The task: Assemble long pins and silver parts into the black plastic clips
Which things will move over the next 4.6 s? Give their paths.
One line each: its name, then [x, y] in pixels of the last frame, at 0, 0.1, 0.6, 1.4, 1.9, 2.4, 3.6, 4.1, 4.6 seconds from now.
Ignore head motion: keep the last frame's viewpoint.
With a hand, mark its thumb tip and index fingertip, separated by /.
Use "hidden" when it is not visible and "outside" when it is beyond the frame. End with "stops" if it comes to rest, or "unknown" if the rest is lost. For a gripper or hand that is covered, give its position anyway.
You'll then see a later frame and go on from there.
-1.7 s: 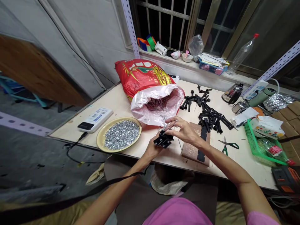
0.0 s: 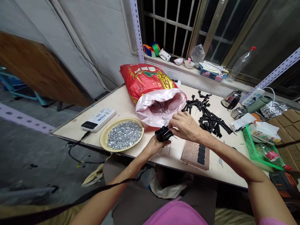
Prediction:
bunch of black plastic clips: [163, 134] [161, 134] [158, 132] [168, 133] [165, 132] [155, 126] [171, 134] [174, 129] [174, 129]
black plastic clip with long pin: hidden hidden hidden hidden hidden hidden hidden [163, 133] [162, 149]
long metal pin: hidden hidden [172, 131] [171, 123] [165, 126] hidden hidden hidden hidden
left hand: [171, 142]/[169, 137] [170, 141]/[167, 137] [166, 137]/[163, 136] [174, 140]/[172, 136] [173, 139]/[170, 134] [168, 131]/[162, 128] [176, 132]/[172, 133] [173, 132]/[171, 134] [159, 127]/[163, 135]
right hand: [169, 127]/[170, 129] [167, 130]/[168, 131] [173, 134]/[174, 137] [171, 120]/[172, 116] [166, 125]/[164, 124] [182, 121]/[180, 122] [170, 130]/[170, 131] [173, 145]/[162, 145] [165, 152]/[159, 159]

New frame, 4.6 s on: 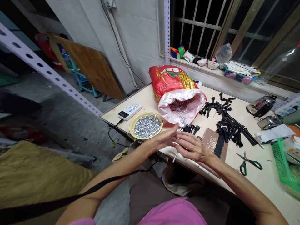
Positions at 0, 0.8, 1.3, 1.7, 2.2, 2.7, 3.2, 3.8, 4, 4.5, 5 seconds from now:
black plastic clip with long pin: [179, 145] [174, 132] [170, 129] [160, 125] [161, 125] [177, 129] [193, 134] [198, 139] [198, 139] [198, 140] [224, 146]
left hand: [177, 125]/[180, 133] [151, 124]/[151, 127] [149, 122]/[149, 124] [150, 121]/[146, 121] [153, 121]/[152, 122] [173, 125]/[170, 126] [192, 131]/[188, 130] [200, 137]/[194, 136] [200, 137]/[194, 137] [201, 139]/[195, 139] [204, 152]/[204, 141]
right hand: [180, 148]/[175, 154] [173, 132]/[168, 130] [166, 129]/[161, 126] [157, 128]/[150, 124] [160, 128]/[154, 123] [176, 128]/[176, 130] [193, 134]/[191, 134] [198, 138]/[197, 141] [197, 138]/[197, 141] [197, 141]/[197, 141] [222, 145]/[220, 145]

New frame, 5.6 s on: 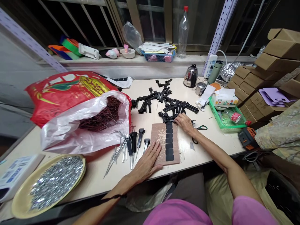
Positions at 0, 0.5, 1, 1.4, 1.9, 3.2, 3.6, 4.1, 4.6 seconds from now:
black plastic clip with long pin: [176, 121] [173, 141] [174, 150] [171, 157] hidden hidden hidden hidden hidden
black plastic clip with long pin: [146, 144] [146, 144] [146, 144] [146, 144] [146, 144] [123, 136] [86, 156] [90, 152] [134, 145]
left hand: [161, 165]/[162, 146] [161, 165]/[162, 146] [161, 166]/[161, 146] [152, 160]/[154, 144] [135, 155]/[134, 160] [56, 170]/[56, 174] [48, 168]/[58, 166] [59, 160]/[65, 161] [83, 155]/[89, 153]
right hand: [175, 120]/[175, 121] [171, 141]/[170, 145] [173, 146]/[173, 148] [171, 153]/[170, 155] unknown

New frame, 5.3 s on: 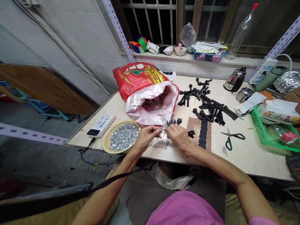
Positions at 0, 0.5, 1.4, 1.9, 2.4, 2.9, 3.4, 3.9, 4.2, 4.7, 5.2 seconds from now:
black plastic clip with long pin: [188, 133] [191, 133] [192, 137] [193, 137] [193, 138] [195, 139] [196, 136] [197, 136] [208, 129] [221, 147] [224, 145]
left hand: [164, 130]/[160, 131] [163, 131]/[160, 135] [167, 132]/[161, 137] [168, 134]/[161, 138] [168, 134]/[162, 138] [169, 134]/[163, 139] [170, 137]/[164, 142] [171, 135]/[168, 139] [176, 140]/[178, 134] [190, 152]/[193, 138] [189, 153]/[193, 138]
right hand: [163, 131]/[166, 132] [166, 132]/[167, 134] [166, 136]/[169, 136] [167, 136]/[170, 137] [168, 137]/[170, 137] [169, 136]/[171, 136] [173, 136]/[175, 139] [178, 137]/[176, 137] [205, 129]/[203, 130] [208, 143]/[206, 147] [208, 145]/[205, 149]

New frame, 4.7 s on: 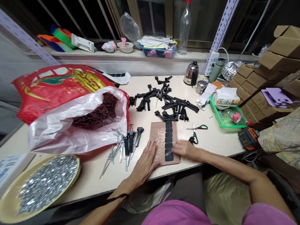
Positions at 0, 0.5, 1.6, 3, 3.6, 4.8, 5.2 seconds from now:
black plastic clip with long pin: [188, 142] [190, 138] [164, 182] hidden hidden hidden hidden
black plastic clip with long pin: [139, 136] [139, 136] [139, 136] [136, 137] [61, 169] [78, 166] [90, 162]
left hand: [157, 159]/[155, 144] [157, 160]/[156, 144] [116, 159]/[116, 148] [27, 174]/[27, 177] [46, 169]/[37, 173] [41, 177]/[64, 166] [60, 169]/[72, 164]
right hand: [173, 144]/[173, 147] [174, 145]/[173, 149] [156, 177]/[155, 187] [123, 145]/[120, 150] [54, 176]/[49, 174] [79, 168]/[79, 170] [87, 164]/[91, 164]

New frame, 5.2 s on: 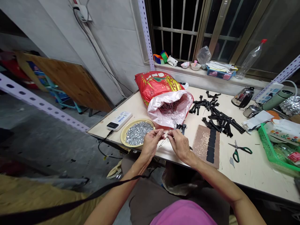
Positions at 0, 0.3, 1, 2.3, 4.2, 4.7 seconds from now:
black plastic clip with long pin: [170, 134] [171, 135] [171, 136] [220, 136] [200, 181] hidden
left hand: [165, 131]/[163, 131] [166, 131]/[164, 131] [166, 130]/[163, 131] [199, 157]/[204, 144] [197, 151]/[199, 141] [140, 129]/[141, 130]
right hand: [168, 135]/[167, 136] [167, 135]/[168, 139] [168, 136]/[168, 136] [219, 139]/[217, 142] [193, 171]/[189, 178] [186, 147]/[178, 146]

